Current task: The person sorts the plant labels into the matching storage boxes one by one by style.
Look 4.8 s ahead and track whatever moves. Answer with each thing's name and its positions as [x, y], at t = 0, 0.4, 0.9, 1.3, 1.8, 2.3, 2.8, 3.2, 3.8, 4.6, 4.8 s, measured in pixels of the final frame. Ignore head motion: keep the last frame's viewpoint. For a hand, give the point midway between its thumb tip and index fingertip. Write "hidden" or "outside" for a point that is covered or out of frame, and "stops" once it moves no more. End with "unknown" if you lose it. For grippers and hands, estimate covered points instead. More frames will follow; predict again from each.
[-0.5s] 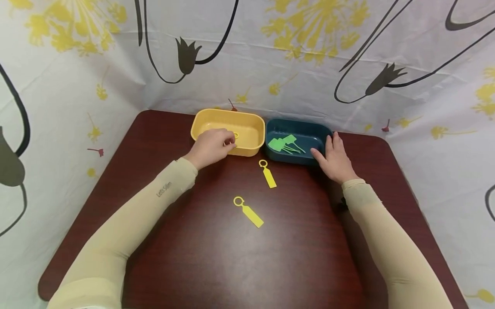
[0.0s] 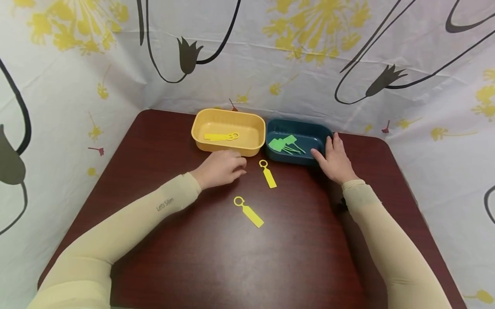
yellow plant label with ring: [251, 214] [251, 214] [251, 214] [253, 214] [253, 214] [252, 214] [258, 201] [262, 181] [256, 148] [241, 137] [239, 136]
left hand: [249, 172] [255, 200] [255, 213] [254, 214] [254, 213] [254, 214] [260, 201] [263, 181] [258, 148] [243, 136] [240, 135]

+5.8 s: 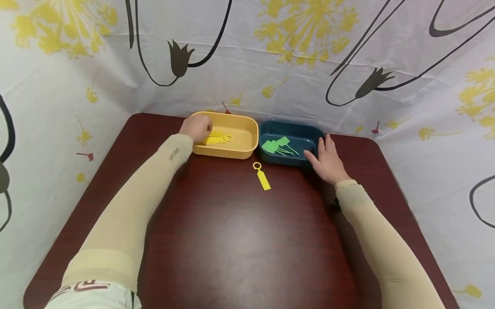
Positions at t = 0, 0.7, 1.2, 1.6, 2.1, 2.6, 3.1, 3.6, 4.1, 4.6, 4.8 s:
left hand: [212, 131] [210, 133] [214, 128] [213, 126] [219, 132] [234, 147] [253, 171] [265, 179] stops

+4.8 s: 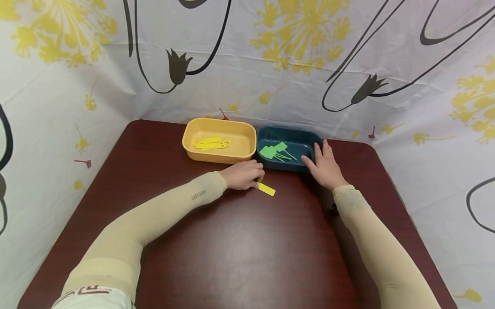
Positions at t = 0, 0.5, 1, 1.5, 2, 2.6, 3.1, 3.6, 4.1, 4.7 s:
yellow plant label with ring: [262, 187] [263, 186] [262, 181] [257, 165] [245, 142] [231, 130] [225, 131] [217, 137] stops
left hand: [263, 186] [265, 185] [263, 181] [257, 167] [244, 143] [235, 128] [225, 129] [215, 133] [211, 134] [212, 137]

